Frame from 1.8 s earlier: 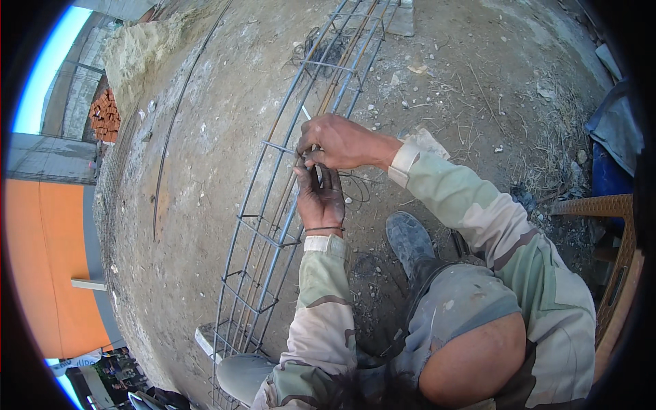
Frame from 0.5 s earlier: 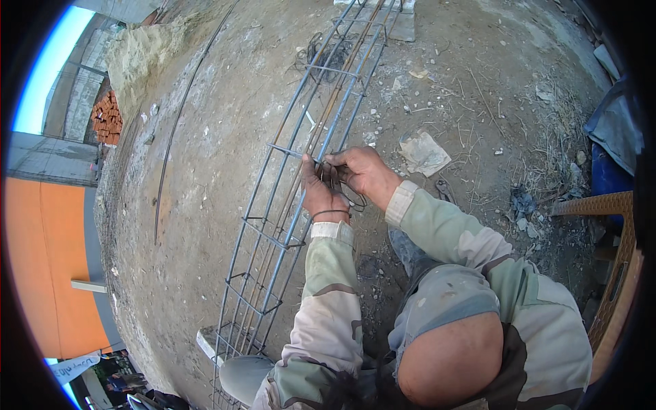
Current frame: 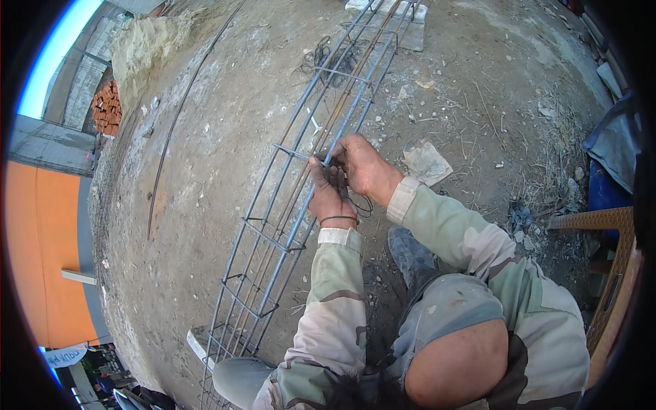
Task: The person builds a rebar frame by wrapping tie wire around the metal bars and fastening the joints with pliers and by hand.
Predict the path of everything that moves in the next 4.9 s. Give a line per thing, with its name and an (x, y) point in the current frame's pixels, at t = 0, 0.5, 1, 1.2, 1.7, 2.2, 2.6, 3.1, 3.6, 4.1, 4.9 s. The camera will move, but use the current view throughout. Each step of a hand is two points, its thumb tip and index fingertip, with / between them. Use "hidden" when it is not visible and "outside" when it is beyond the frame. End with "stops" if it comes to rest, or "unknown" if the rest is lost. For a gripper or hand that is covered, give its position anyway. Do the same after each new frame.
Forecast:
long looped tie wire: (354, 197) (357, 189) (350, 194) (356, 205) (336, 171) (329, 187) (337, 159) (333, 165) (335, 160) (344, 160) hidden
left hand: (312, 160)/(321, 161) (314, 163)/(321, 164) (315, 167)/(321, 158) (317, 173)/(326, 164) (324, 169)/(333, 162) (320, 175)/(326, 172) (315, 126)/(325, 137) (316, 154)/(321, 171) (332, 139)/(339, 154) (337, 138)/(342, 155) (337, 136)/(342, 141)
right hand: (333, 148)/(328, 149) (364, 163)/(355, 153) (323, 162)/(325, 155) (321, 164)/(327, 160) (336, 165)/(337, 162) (340, 165)/(339, 162) (330, 163)/(339, 163) (336, 149)/(335, 155) (349, 158)/(339, 153) (343, 158)/(343, 154) (459, 221)/(471, 211)

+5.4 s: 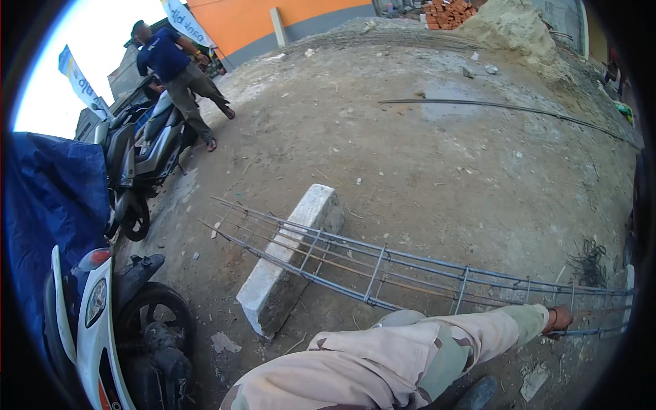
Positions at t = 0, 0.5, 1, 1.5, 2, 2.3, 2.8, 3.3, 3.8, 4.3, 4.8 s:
steel tying pliers: (533, 394) (571, 365) (569, 364) (576, 356) (586, 329) (585, 321) (559, 371) (582, 347) (583, 321) (585, 337) (577, 360)
long looped tie wire: hidden (549, 359) (549, 359) (553, 358) (562, 349) (563, 340) (560, 352) stops
left hand: (566, 324)/(567, 321) (573, 321)/(563, 330) (573, 323)/(564, 322) (575, 321)/(564, 323) (578, 323)/(570, 329) (581, 320)/(569, 327) (577, 321)/(566, 325) (577, 319)/(567, 321) (570, 336)/(569, 331) (575, 319)/(564, 316) (572, 322)/(562, 325)
right hand: outside (567, 387)/(565, 397) (560, 390)/(564, 394) (577, 376)/(582, 381) unknown

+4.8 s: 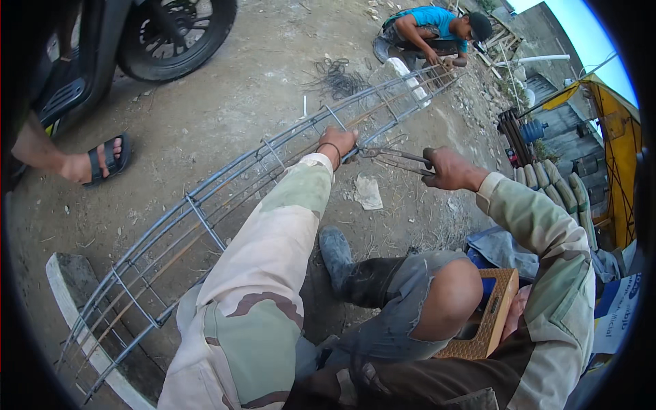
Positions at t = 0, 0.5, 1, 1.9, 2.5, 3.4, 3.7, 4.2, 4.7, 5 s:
steel tying pliers: (400, 160) (398, 156) (399, 147) (442, 183) (408, 178) (362, 209) (360, 234) (381, 209) (369, 227) (369, 227)
long looped tie wire: (373, 164) (374, 163) (379, 159) (397, 160) (342, 142) (301, 147) (298, 163) (294, 196) (342, 181) (321, 152)
short bent tie wire: hidden hidden hidden hidden hidden hidden hidden (340, 220) (367, 185) (264, 132)
left hand: (356, 134)/(346, 142) (361, 133)/(342, 136) (354, 132)/(346, 140) (432, 123)/(431, 124) (395, 167)/(395, 164) (327, 149)/(358, 134) (284, 130)/(296, 110) (341, 195)/(345, 190) (382, 177)/(372, 176) (264, 120)/(267, 117)
right hand: (426, 180)/(434, 170) (427, 160)/(437, 166) (433, 156)/(434, 139) (447, 209)/(429, 227) (418, 206)/(403, 206) (397, 246)/(360, 222) (394, 256)/(368, 248) (377, 230)/(382, 221) (401, 209)/(397, 179) (409, 189)/(409, 182)

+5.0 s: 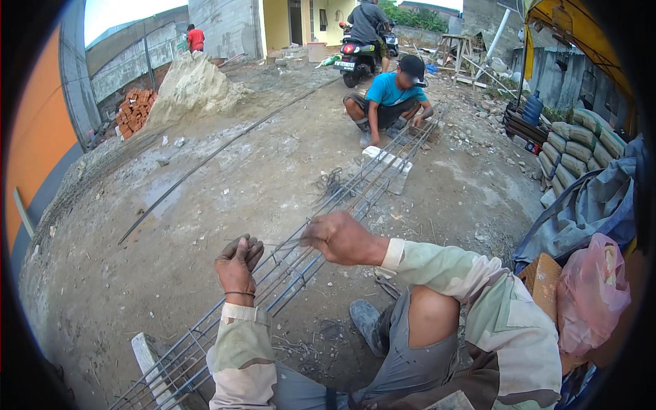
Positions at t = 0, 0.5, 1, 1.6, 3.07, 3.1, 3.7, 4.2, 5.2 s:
long looped tie wire: (288, 246) (288, 232) (306, 250) (310, 284) (317, 291) (318, 291) (319, 286) (323, 283) (323, 281)
short bent tie wire: (249, 244) (241, 237) (289, 269) (318, 317) hidden hidden hidden hidden hidden
left hand: (246, 239)/(250, 237) (251, 241)/(248, 232) (298, 276)/(300, 273) (300, 296)/(300, 295) (302, 278)/(302, 276) (303, 278)/(303, 277) (302, 276)/(303, 279) (303, 277)/(302, 279) (305, 271)/(307, 272)
right hand: (306, 245)/(310, 242) (301, 238)/(301, 244) (316, 250)/(319, 254) (316, 271)/(318, 273) (305, 279)/(305, 275) (305, 278)/(306, 274) (314, 278)/(312, 280) (312, 275)/(310, 276) (303, 268)/(308, 261)

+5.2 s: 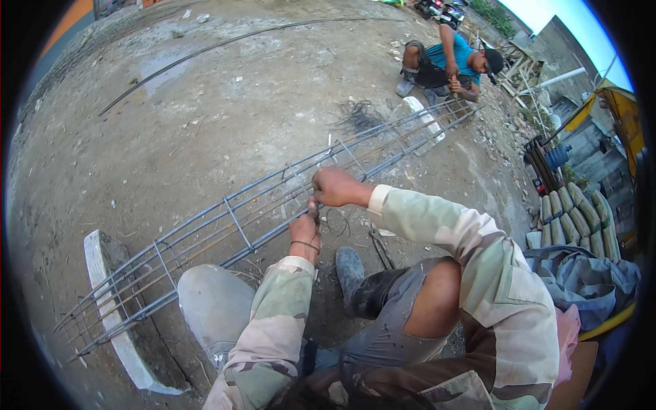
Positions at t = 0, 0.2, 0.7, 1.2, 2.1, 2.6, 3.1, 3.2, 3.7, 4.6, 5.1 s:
long looped tie wire: (330, 218) (333, 219) (331, 222) (322, 207) (317, 208) (315, 208) (326, 210) (324, 209) (317, 204) hidden hidden
left hand: (312, 200)/(314, 202) (312, 201)/(315, 202) (313, 209)/(308, 209) (303, 207)/(308, 205) (310, 210)/(307, 208) (311, 207)/(306, 204) (312, 202)/(309, 196) (312, 202)/(309, 195) (312, 200)/(311, 197) (324, 199)/(330, 207) (319, 209)/(329, 207)
right hand: (316, 196)/(322, 190) (316, 201)/(324, 192) (322, 208)/(327, 204) (325, 205)/(325, 202) (315, 212)/(327, 209) (319, 200)/(323, 208) (334, 218)/(341, 223) (335, 217)/(339, 214) (327, 215)/(327, 207) (398, 228)/(399, 224) (386, 264)/(392, 259)

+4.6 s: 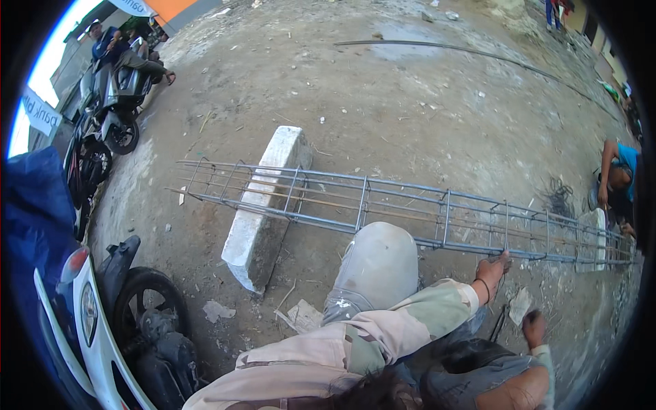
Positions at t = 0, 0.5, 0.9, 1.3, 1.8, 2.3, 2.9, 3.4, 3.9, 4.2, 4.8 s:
steel tying pliers: (499, 322) (499, 322) (503, 325) (551, 313) (513, 306) (516, 296) (523, 279) (528, 253) (511, 270) (501, 288) (530, 262)
long looped tie wire: hidden hidden hidden hidden (500, 262) (505, 257) (507, 254) stops
left hand: (507, 250)/(504, 260) (500, 255)/(506, 260) (495, 260)/(502, 263) (496, 267)/(502, 266) (497, 269)/(497, 284) (503, 270)/(501, 284) (524, 250)/(535, 256) (521, 242)/(542, 245) (520, 243)/(537, 249) (529, 260)/(529, 271) (526, 243)/(537, 248)
right hand: (524, 319)/(528, 316) (487, 341)/(494, 340) (488, 343)/(495, 343) (537, 339)/(537, 336) (506, 333)/(508, 315) (516, 319)/(516, 322) (539, 317)/(545, 315) (569, 259)/(570, 251) (536, 305)/(555, 300) (512, 318)/(523, 326) (555, 277)/(565, 281)

